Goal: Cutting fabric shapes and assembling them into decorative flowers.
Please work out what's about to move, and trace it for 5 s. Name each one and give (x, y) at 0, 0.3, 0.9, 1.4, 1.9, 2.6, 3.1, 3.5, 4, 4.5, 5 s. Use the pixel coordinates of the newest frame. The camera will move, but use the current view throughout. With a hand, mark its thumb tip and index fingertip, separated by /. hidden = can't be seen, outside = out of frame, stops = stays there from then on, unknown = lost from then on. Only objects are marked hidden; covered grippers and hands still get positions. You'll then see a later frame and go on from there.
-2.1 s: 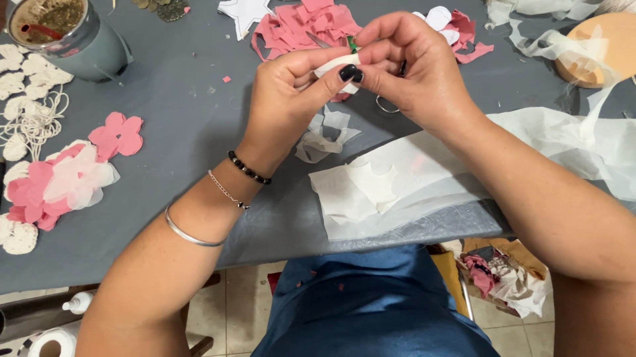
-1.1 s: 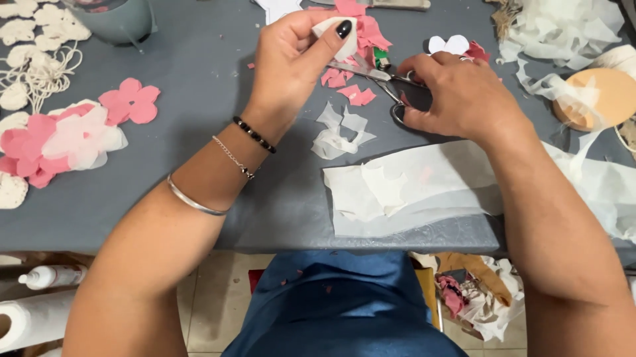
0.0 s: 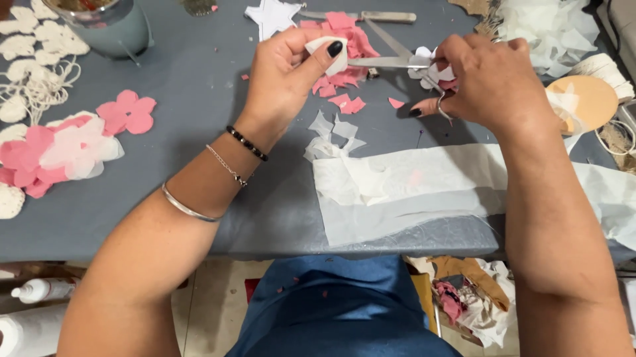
sheer white fabric flower: (329, 55) (331, 55) (339, 67) (333, 67) (336, 61) (346, 72) (362, 82) (377, 81) stops
metal scissors: (409, 61) (401, 57) (362, 68) (361, 71) (384, 65) (369, 105) (388, 120) stops
left hand: (336, 47)/(341, 38) (339, 50)/(342, 39) (344, 64)/(348, 57) (337, 62)/(342, 52) (345, 53)/(349, 53) (353, 67)/(358, 64) (348, 57)/(358, 74) (361, 75)/(371, 73) (355, 84)/(362, 77) (361, 87)/(362, 73) (358, 84)/(357, 58)
right hand: (418, 111)/(445, 64) (390, 121)/(425, 85) (356, 134)/(393, 82) (359, 133)/(392, 87) (370, 112)/(406, 100) (400, 127)/(389, 103) (375, 98)/(382, 59) (395, 75)/(387, 54) (379, 94)/(384, 50) (384, 77)/(391, 50) (387, 78)/(392, 47)

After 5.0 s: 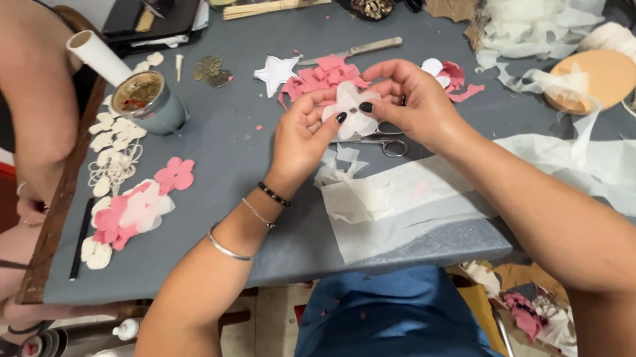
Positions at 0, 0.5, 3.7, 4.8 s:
sheer white fabric flower: (353, 110) (354, 105) (139, 222) (139, 222)
metal scissors: (376, 142) (376, 142) (376, 142) (345, 151)
left hand: (341, 117)/(337, 95) (328, 116)/(341, 104) unknown
right hand: (366, 106)/(365, 79) (368, 101)/(369, 70) (424, 119)/(421, 121) (358, 152)/(342, 144)

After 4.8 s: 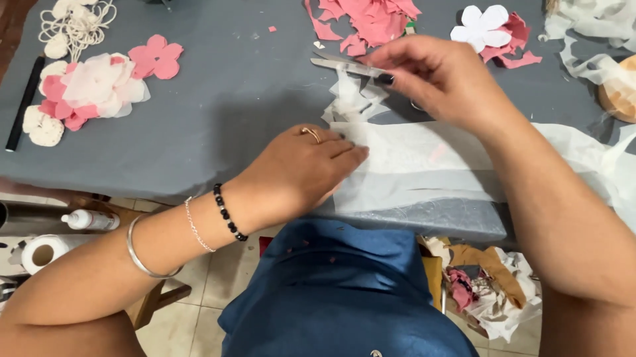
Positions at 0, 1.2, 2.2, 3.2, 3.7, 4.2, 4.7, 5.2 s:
long sheer white fabric strip: (457, 161) (460, 179) (422, 177) (452, 182) (449, 188) stops
white paper flower template: (481, 28) (481, 28) (481, 28) (481, 28) (481, 28) (481, 28) (475, 31) (452, 25)
left hand: (335, 169)/(362, 152) (321, 204)/(329, 211) (284, 200)/(286, 198) (373, 193)/(359, 139) (373, 239)/(370, 159) (354, 234)/(371, 165) (351, 231)/(372, 168) (356, 231)/(380, 164)
right hand: (392, 75)/(376, 60) (516, 194)/(490, 192) (441, 221)/(433, 199) (330, 247)/(330, 166) (401, 248)/(410, 163) (479, 217)/(483, 159) (486, 37)/(502, 19) (479, 26)/(464, 36)

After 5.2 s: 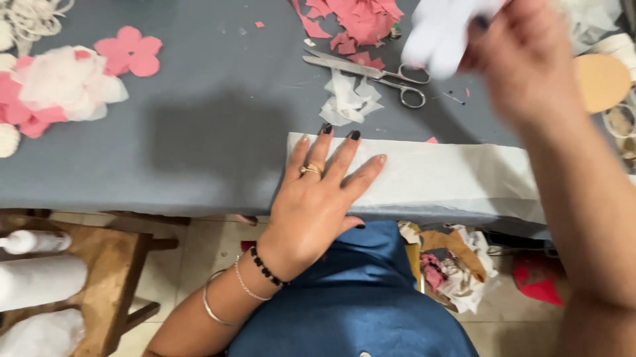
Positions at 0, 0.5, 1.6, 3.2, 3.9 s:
white paper flower template: (445, 30) (344, 140) (325, 158) (326, 171) (322, 167)
left hand: (356, 226)/(382, 159) (345, 242)/(375, 166) (363, 260)/(345, 169) (340, 270)/(334, 182) (340, 230)/(315, 185)
right hand: (468, 32)/(454, 40) (364, 133)/(361, 132) (339, 162)/(338, 153) (441, 96)/(427, 77) (358, 165)/(337, 156)

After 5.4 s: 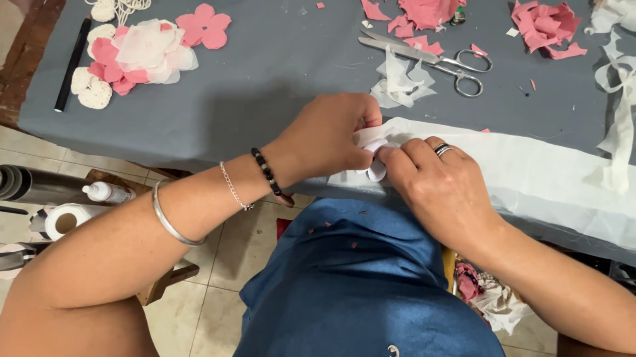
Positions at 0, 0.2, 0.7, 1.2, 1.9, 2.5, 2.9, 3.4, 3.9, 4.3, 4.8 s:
long sheer white fabric strip: (502, 171) (506, 172) (512, 172) (495, 179) (500, 179) (555, 196) (565, 194) (545, 184) (534, 178) (530, 174) (427, 156)
white paper flower template: (374, 157) (376, 157) (383, 150) (387, 162) (392, 163) (382, 162) (376, 165) (371, 163) (363, 164) (357, 156) (355, 150)
purple-headed sewing pin: hidden hidden (394, 155) (395, 171) (399, 181) hidden hidden hidden hidden (361, 150) (361, 150)
left hand: (358, 154)/(363, 138) (360, 152)/(364, 136) (366, 156)/(373, 128) (367, 169)/(377, 137) (377, 170)/(383, 145) (372, 164)/(370, 140) (362, 178)/(360, 148) (346, 169)/(365, 156) (328, 175)/(349, 154) (325, 157)/(347, 136) (341, 175)/(355, 168)
right hand: (398, 154)/(389, 154) (400, 150)/(398, 147) (411, 155)/(408, 152) (409, 170)/(407, 167) (413, 180)/(439, 171) (402, 158)/(415, 112) (396, 156)/(404, 105) (385, 152)/(393, 100) (376, 150)/(390, 103) (400, 170)/(404, 144) (461, 172)/(454, 165)

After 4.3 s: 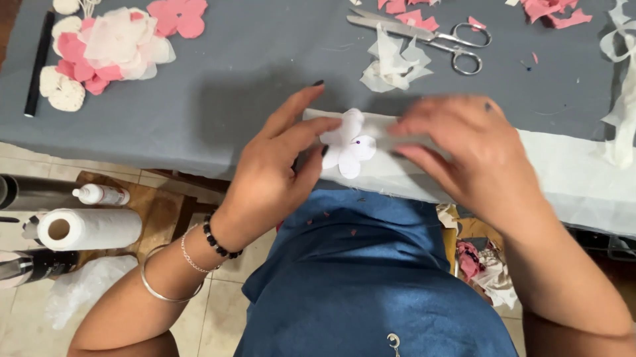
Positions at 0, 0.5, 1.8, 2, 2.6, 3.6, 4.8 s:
long sheer white fabric strip: (537, 167) (436, 151) (475, 177) (480, 149) (451, 131) (438, 158) (454, 143)
white paper flower template: (347, 144) (345, 138) (326, 141) (341, 134) (329, 130) (312, 144) (320, 128)
left hand: (313, 147)/(335, 124) (332, 165)/(346, 157) (319, 170)/(332, 156) (340, 161)/(350, 149) (322, 155)/(336, 143) (303, 161)/(314, 158) (422, 216)/(436, 196)
right hand: (393, 156)/(396, 129) (457, 155)/(449, 148) outside outside (470, 143)/(465, 122) (497, 198)/(481, 190) (478, 172)/(482, 150)

